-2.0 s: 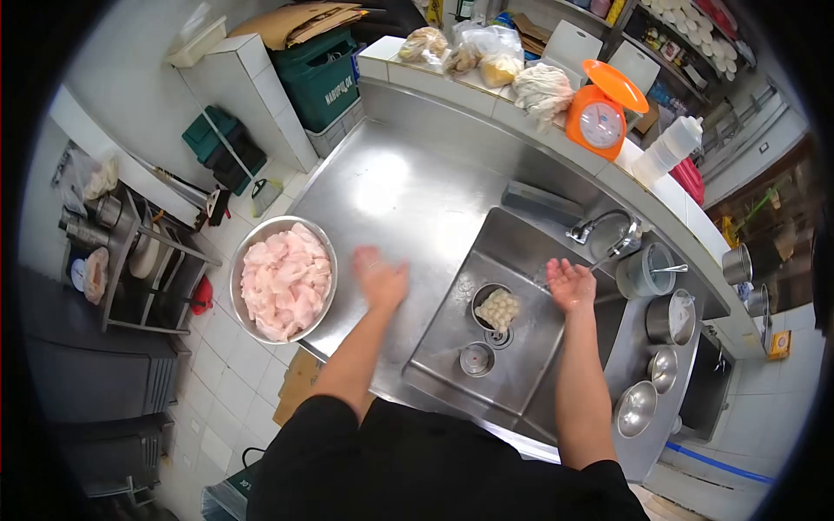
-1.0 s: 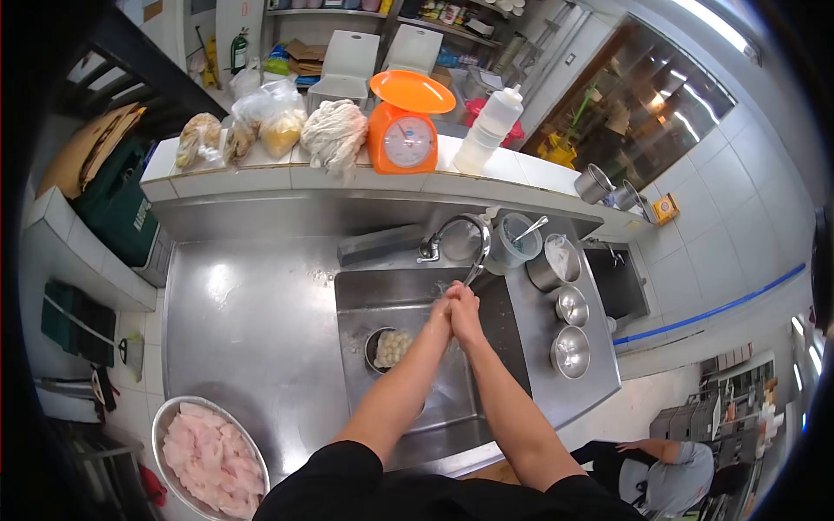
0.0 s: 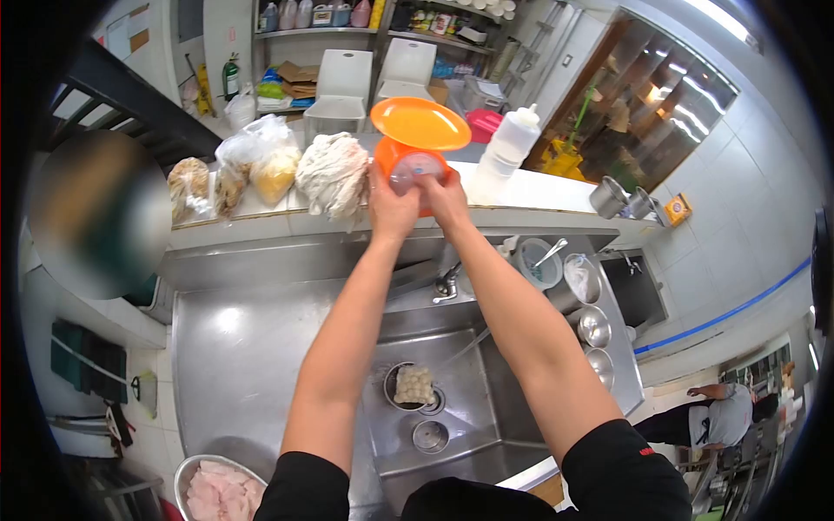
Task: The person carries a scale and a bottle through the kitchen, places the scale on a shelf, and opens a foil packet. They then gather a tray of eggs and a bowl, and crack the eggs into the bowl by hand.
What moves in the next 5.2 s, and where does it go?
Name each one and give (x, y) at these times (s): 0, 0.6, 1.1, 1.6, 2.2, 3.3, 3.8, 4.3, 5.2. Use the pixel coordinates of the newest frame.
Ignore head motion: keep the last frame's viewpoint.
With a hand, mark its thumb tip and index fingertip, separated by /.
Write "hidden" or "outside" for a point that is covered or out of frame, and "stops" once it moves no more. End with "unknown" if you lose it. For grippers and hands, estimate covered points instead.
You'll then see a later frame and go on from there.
orange kitchen scale: (416, 154) (506, 287) (629, 468) outside outside (723, 487) (741, 450) (743, 446) (764, 429)
translucent squeeze bottle: (507, 152) (507, 152) (512, 119) (649, 297) (686, 472) (723, 440) (728, 421) (744, 414) (770, 403)
left hand: (410, 181)/(383, 153) (397, 307)/(429, 284) (543, 159)/(501, 105) (685, 298)/(674, 263) (697, 481)/(702, 462) (726, 448)/(729, 439) (732, 425)/(733, 418) (747, 418)/(748, 412) (773, 403)/(773, 400)
right hand: (419, 171)/(433, 169) (518, 340)/(511, 302) (648, 490)/(639, 469) outside outside (721, 496)/(722, 490) (741, 458)/(740, 452) (743, 451)/(742, 448) (761, 437)/(761, 435)

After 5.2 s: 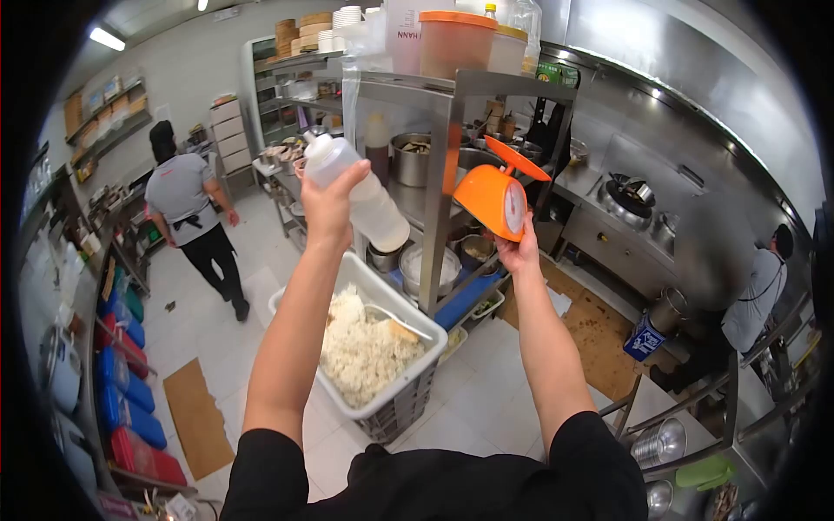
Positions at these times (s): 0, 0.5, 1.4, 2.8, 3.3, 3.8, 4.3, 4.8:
orange kitchen scale: (498, 191) (468, 184) (447, 178) hidden hidden hidden hidden hidden
translucent squeeze bottle: (356, 191) (386, 147) (393, 138) hidden hidden hidden hidden hidden
left hand: (366, 161)/(341, 146) (402, 127)/(381, 120) (422, 199)/(410, 185) (169, 425)/(167, 428) (200, 479)/(204, 492) unknown
right hand: (531, 209)/(511, 202) (501, 176)/(485, 180) (474, 178)/(479, 185) (198, 395)/(200, 389) (209, 353)/(215, 353) unknown

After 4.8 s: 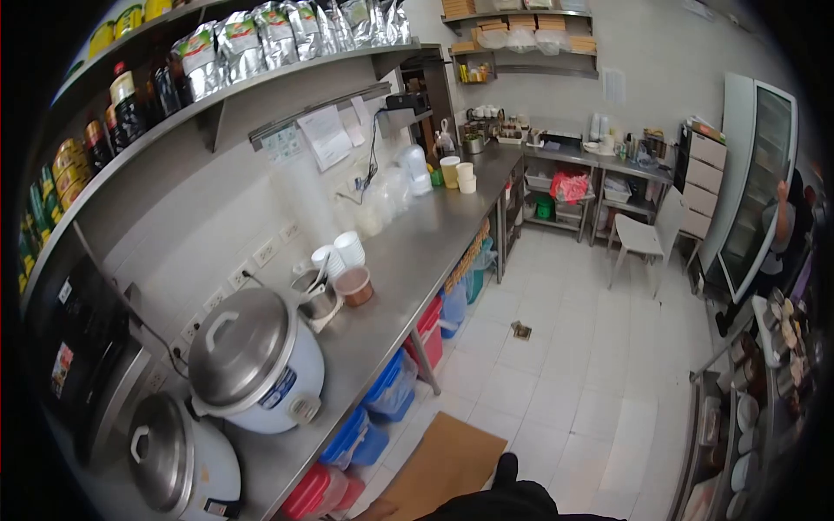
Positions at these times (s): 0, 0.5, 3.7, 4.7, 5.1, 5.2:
silver foil packet: hidden hidden (426, 57) (465, 447) outside outside
left hand: (401, 504)/(394, 505) (446, 410)/(442, 413) (447, 224)/(438, 230) (488, 479)/(474, 473) unknown
right hand: (560, 517)/outside (490, 256)/(491, 249) (431, 82)/(419, 77) (426, 428)/(410, 462) unknown

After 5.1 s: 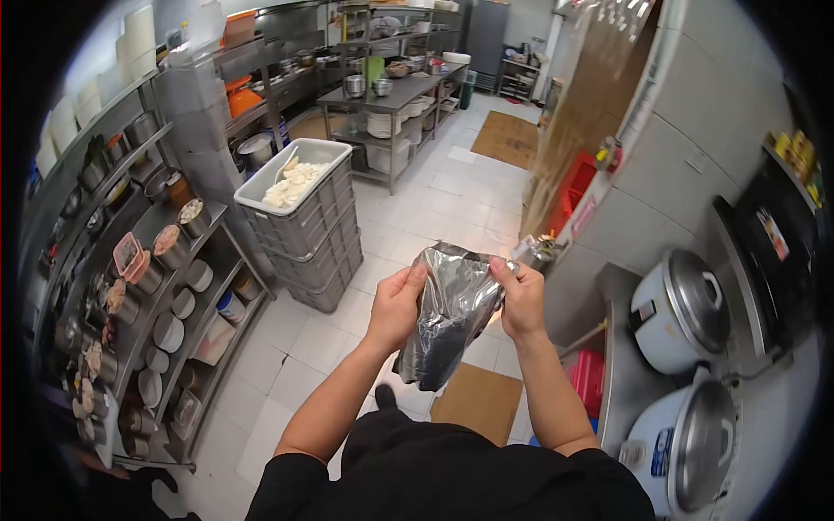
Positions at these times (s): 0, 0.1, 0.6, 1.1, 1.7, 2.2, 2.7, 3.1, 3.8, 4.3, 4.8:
silver foil packet: (450, 313) (442, 277) (436, 150) (458, 107) (485, 87) (496, 74) (505, 71) (508, 71) (496, 62) (479, 55) (474, 52)
left hand: (422, 266)/(440, 278) (407, 231)/(424, 240) (420, 135)/(427, 144) (453, 104)/(454, 108) (481, 86)/(481, 90) (493, 73)/(494, 75) (502, 70)/(501, 73) (506, 68)/(506, 70) (494, 61)/(494, 64) (476, 56)/(476, 58) (471, 52)/(471, 53)
right hand: (499, 263)/(491, 274) (478, 220)/(473, 230) (458, 127)/(462, 126) (461, 99)/(464, 91) (486, 85)/(487, 81) (500, 72)/(500, 69) (504, 69)/(506, 69) (509, 67)/(511, 66) (495, 60)/(496, 59) (482, 51)/(482, 49) (472, 48)/(473, 46)

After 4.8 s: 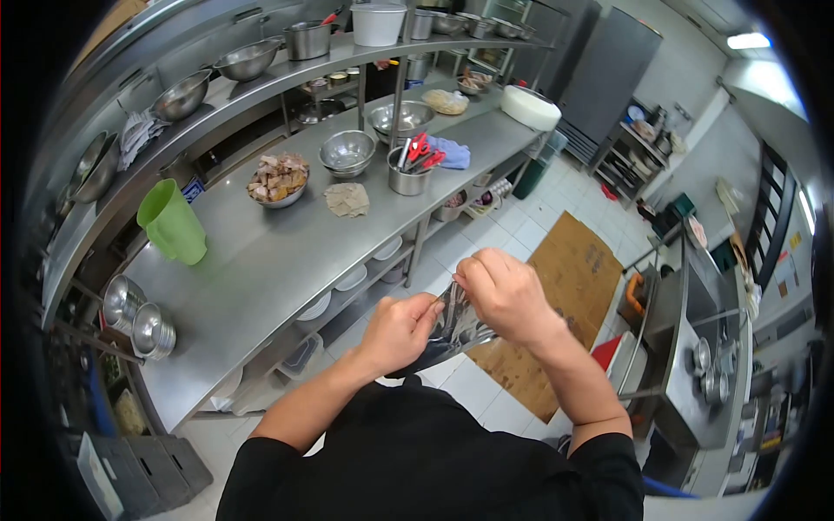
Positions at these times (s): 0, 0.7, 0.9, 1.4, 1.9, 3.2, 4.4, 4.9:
silver foil packet: (448, 328) (366, 248) (323, 234) (263, 192) (262, 184) (236, 184) hidden hidden
left hand: (438, 304)/(435, 309) (338, 223)/(338, 229) (297, 211)/(298, 218) (256, 194)/(258, 195) (251, 176)/(250, 178) (214, 166)/(205, 166) (545, 150)/(545, 151) (570, 136)/(571, 137)
right hand: (462, 280)/(470, 273) (349, 222)/(361, 229) (313, 214)/(316, 216) (270, 194)/(275, 194) (267, 178)/(273, 181) (417, 225)/(421, 226) (549, 155)/(548, 156) (577, 159)/(576, 161)

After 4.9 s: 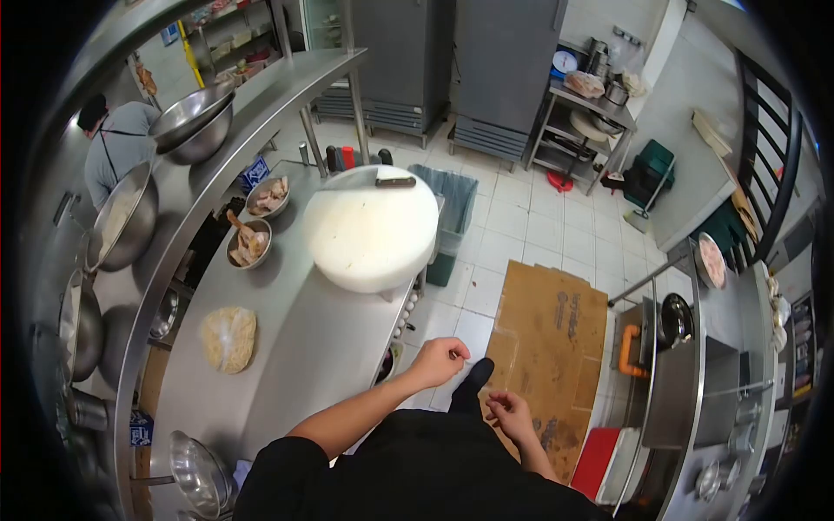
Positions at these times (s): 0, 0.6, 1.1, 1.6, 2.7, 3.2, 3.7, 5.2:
left hand: (461, 354)/(464, 352) (480, 152)/(458, 139) (539, 218)/(527, 212) (584, 221)/(579, 215) (657, 274)/(650, 270) (639, 285)/(629, 283) unknown
right hand: (490, 398)/(490, 391) (580, 264)/(577, 263) (624, 248)/(623, 249) (708, 296)/(708, 297) (756, 389)/(752, 392) (691, 374)/(693, 376) unknown

